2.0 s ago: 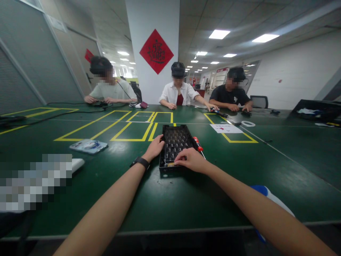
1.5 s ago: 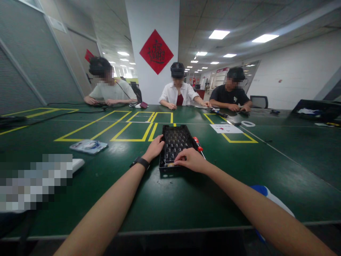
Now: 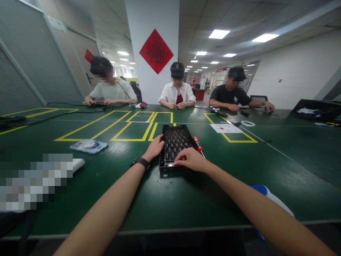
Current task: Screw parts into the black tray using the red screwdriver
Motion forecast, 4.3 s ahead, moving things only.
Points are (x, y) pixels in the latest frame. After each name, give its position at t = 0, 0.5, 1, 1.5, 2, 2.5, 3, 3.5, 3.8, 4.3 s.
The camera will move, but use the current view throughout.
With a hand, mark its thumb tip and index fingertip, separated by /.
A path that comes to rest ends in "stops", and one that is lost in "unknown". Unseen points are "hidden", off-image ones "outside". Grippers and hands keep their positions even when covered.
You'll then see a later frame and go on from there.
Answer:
red and black screwdriver: (198, 146) (198, 146) (198, 146) (198, 146) (198, 146) (198, 146) (199, 146) (194, 124) (187, 128) (187, 127)
left hand: (162, 142)/(164, 135) (162, 142)/(164, 135) (163, 141)/(164, 134) (163, 141)/(164, 135) (163, 141)/(164, 134) (163, 141)/(164, 134) (163, 141)/(165, 134) (165, 141)/(165, 136) (174, 145)/(174, 147) (177, 152)/(176, 151)
right hand: (176, 164)/(176, 163) (176, 159)/(176, 160) (170, 148)/(170, 147) (167, 148)/(169, 149) (170, 161)/(168, 160) (170, 162)/(168, 162) (195, 143)/(197, 141) (193, 125)/(189, 129) (185, 132)/(183, 133) (187, 135)/(182, 133)

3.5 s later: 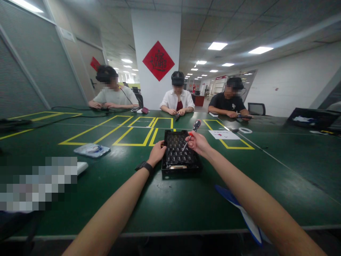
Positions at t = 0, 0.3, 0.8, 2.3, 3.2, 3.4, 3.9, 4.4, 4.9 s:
red and black screwdriver: (192, 133) (186, 136) (186, 136) (185, 139) (183, 136) (183, 136) (186, 137) stops
left hand: (165, 147)/(165, 142) (173, 151)/(173, 153) (176, 158)/(176, 157) (176, 159)/(174, 159) (176, 160)/(174, 159) (176, 159)/(172, 161) (176, 160)/(174, 161) stops
right hand: (192, 132)/(188, 136) (184, 139)/(182, 140) (186, 142)/(182, 140) (183, 144)/(179, 139) stops

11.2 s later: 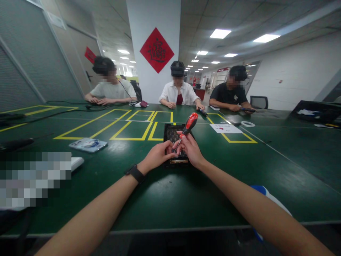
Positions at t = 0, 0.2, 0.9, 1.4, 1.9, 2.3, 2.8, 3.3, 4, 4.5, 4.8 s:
red and black screwdriver: (186, 129) (185, 129) (186, 128) (190, 129) (203, 123) (201, 142) (195, 140) stops
left hand: (177, 155)/(172, 153) (176, 155)/(173, 155) (175, 154)/(173, 155) (176, 154)/(174, 154) (168, 144)/(170, 143) (167, 144)/(169, 141) (164, 143)/(168, 142) stops
right hand: (184, 137)/(179, 133) (185, 136)/(179, 133) (185, 136)/(179, 134) (186, 136)/(181, 134) (199, 129)/(196, 134) (199, 145)/(203, 145) (173, 145)/(175, 144) (177, 148)/(175, 147) (183, 156)/(182, 156) stops

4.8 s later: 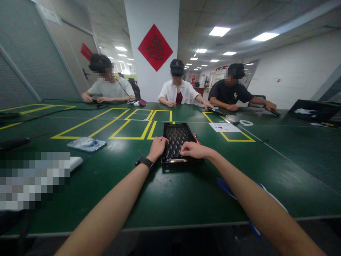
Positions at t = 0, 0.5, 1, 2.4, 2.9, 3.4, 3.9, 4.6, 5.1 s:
red and black screwdriver: (197, 139) (197, 139) (197, 139) (199, 123) (195, 122) (192, 124) stops
left hand: (165, 140)/(169, 143) (188, 144)/(191, 142) (179, 145)/(187, 144) (162, 143)/(165, 138) (186, 151)/(183, 148) (185, 151)/(182, 149) stops
right hand: (183, 155)/(182, 156) (152, 188)/(136, 177) (160, 172)/(151, 166) (195, 128)/(190, 132) (186, 134)/(184, 138) (187, 136)/(184, 135) stops

